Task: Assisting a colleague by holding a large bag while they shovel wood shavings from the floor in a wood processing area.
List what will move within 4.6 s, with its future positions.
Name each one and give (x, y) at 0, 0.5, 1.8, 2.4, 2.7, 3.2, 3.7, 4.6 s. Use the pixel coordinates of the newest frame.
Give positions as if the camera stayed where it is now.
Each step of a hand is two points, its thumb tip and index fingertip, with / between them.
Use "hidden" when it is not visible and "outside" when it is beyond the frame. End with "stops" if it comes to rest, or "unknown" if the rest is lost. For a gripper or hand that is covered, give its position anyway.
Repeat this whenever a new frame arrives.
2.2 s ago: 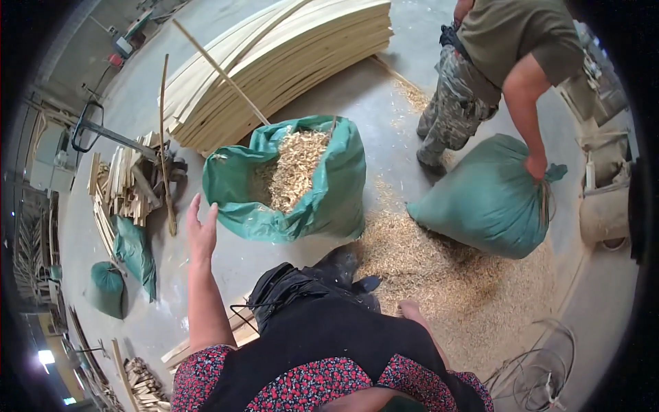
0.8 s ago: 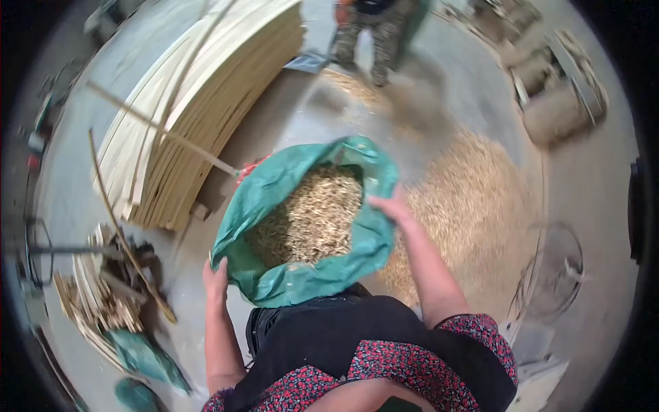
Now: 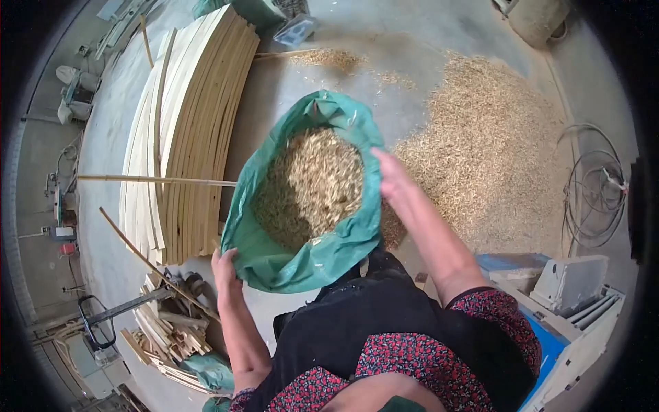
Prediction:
open green sack of wood shavings: (306, 193) (310, 203) (292, 208) (297, 208) (268, 203) (274, 201) (260, 198) (295, 199)
left hand: (234, 248)/(233, 240) (234, 249)/(215, 240) (202, 232)/(211, 230) (223, 228)/(221, 224) (191, 197)/(198, 196) (192, 196)/(199, 195) (168, 171)/(173, 171) (215, 246)/(205, 224)
right hand: (371, 147)/(361, 151) (382, 173)/(383, 166) (388, 174)/(394, 166) (338, 226)/(335, 225) (307, 242)/(307, 244) (335, 246)/(334, 241) (315, 254)/(314, 253) (385, 227)/(376, 218)

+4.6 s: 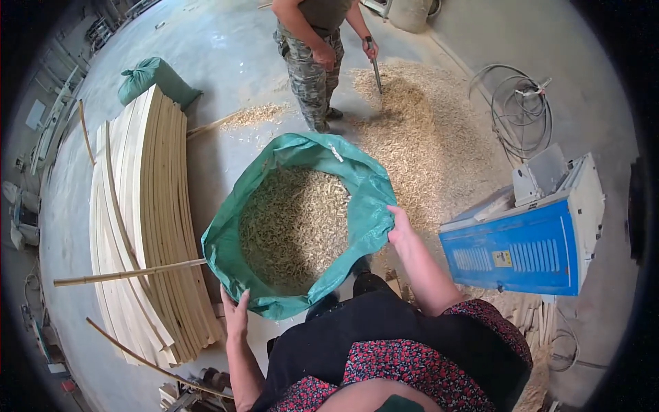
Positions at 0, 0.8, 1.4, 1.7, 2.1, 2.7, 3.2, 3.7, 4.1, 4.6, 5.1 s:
open green sack of wood shavings: (299, 225) (304, 217) (305, 223) (305, 230) (315, 229) (310, 239) (312, 229) stops
left hand: (246, 294)/(225, 278) (272, 289)/(253, 276) (283, 292)/(259, 276) (291, 300)/(266, 273) (287, 315)/(256, 287) (282, 307)/(269, 292) (282, 303)/(265, 286) (282, 302)/(263, 285) (283, 302)/(265, 283) (285, 301)/(265, 283) (285, 311)/(265, 285)
right hand: (386, 205)/(375, 204) (382, 186)/(379, 187) (373, 186)/(365, 189) (393, 185)/(379, 185) (396, 188)/(381, 194) (395, 208)/(388, 204) (394, 211)/(383, 211) (394, 213)/(383, 213) (393, 212)/(382, 212) (394, 212)/(384, 213) (398, 205)/(385, 206)

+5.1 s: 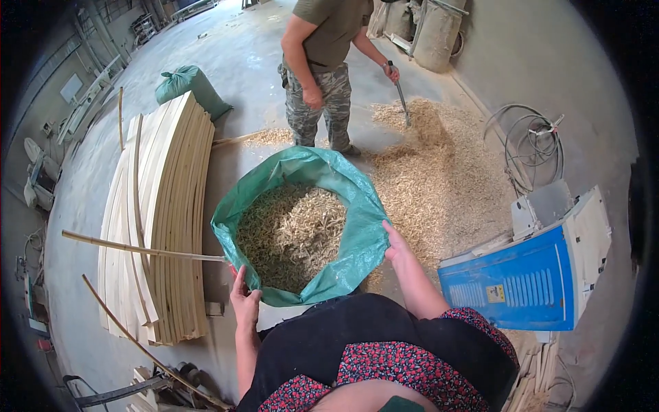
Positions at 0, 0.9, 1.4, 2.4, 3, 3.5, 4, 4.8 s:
left hand: (258, 293)/(246, 267) (262, 291)/(251, 261) (270, 291)/(261, 261) (264, 283)/(250, 265) (261, 285)/(249, 270) (265, 287)/(258, 270) (266, 287)/(259, 269) (264, 289)/(253, 268)
right hand: (383, 221)/(372, 222) (379, 217)/(371, 218) (379, 207)/(367, 205) (377, 221)/(367, 222) stops

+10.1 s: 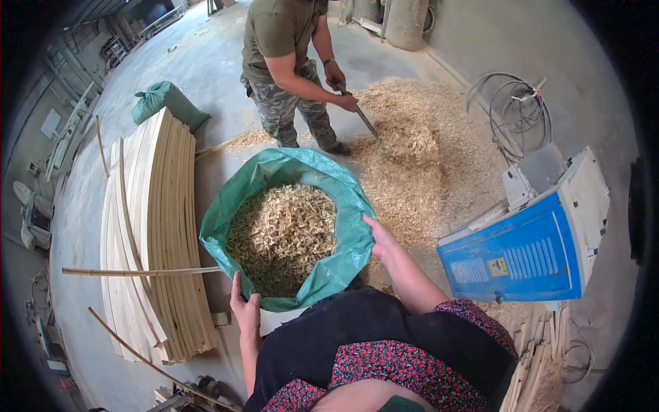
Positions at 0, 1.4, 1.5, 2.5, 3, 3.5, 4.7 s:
open green sack of wood shavings: (287, 229) (287, 227) (285, 232) (282, 240) (279, 235) (242, 268) (277, 239)
left hand: (256, 296)/(238, 273) (261, 294)/(242, 266) (258, 297)/(237, 269) (250, 302)/(227, 279) (242, 293)/(221, 280) (208, 321)/(215, 318) (217, 303)/(225, 300)
right hand: (364, 216)/(353, 219) (375, 208)/(366, 209) (374, 207)/(364, 208) (363, 210)/(358, 212) (358, 204)/(358, 205) (282, 254)/(283, 255) (364, 201)/(357, 203)

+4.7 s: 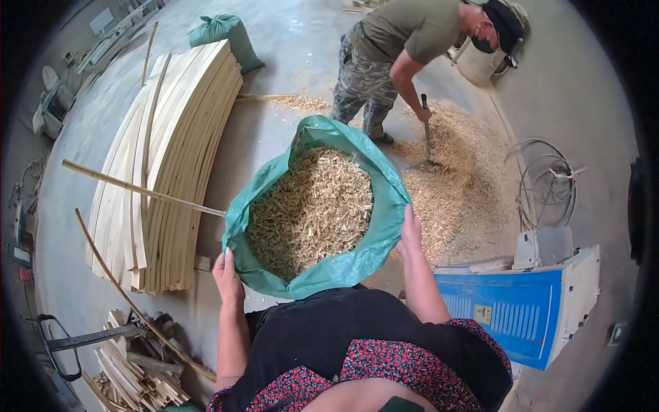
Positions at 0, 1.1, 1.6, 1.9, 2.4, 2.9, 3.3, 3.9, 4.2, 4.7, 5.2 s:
open green sack of wood shavings: (316, 209) (317, 207) (307, 209) (306, 213) (306, 222) (297, 227) (282, 239) (268, 227) (270, 222) (299, 218) (304, 214)
left hand: (230, 251)/(238, 251) (239, 248)/(247, 246) (219, 246)/(227, 240) (219, 248)/(228, 243) (224, 251)/(229, 246) (238, 264)/(236, 256) (214, 274)/(212, 269) (230, 270)/(236, 269) (227, 265)/(232, 264) (220, 263)/(227, 264) (223, 255)/(230, 256)
right hand: (407, 206)/(398, 205) (405, 213)/(395, 210) (402, 201)/(390, 200) (401, 200)/(387, 200) (405, 203)/(396, 201) (285, 209)/(280, 191) (315, 205)/(320, 184) (278, 260)/(269, 243) (278, 252)/(278, 241) (267, 188)/(265, 177) (320, 261)/(326, 255)

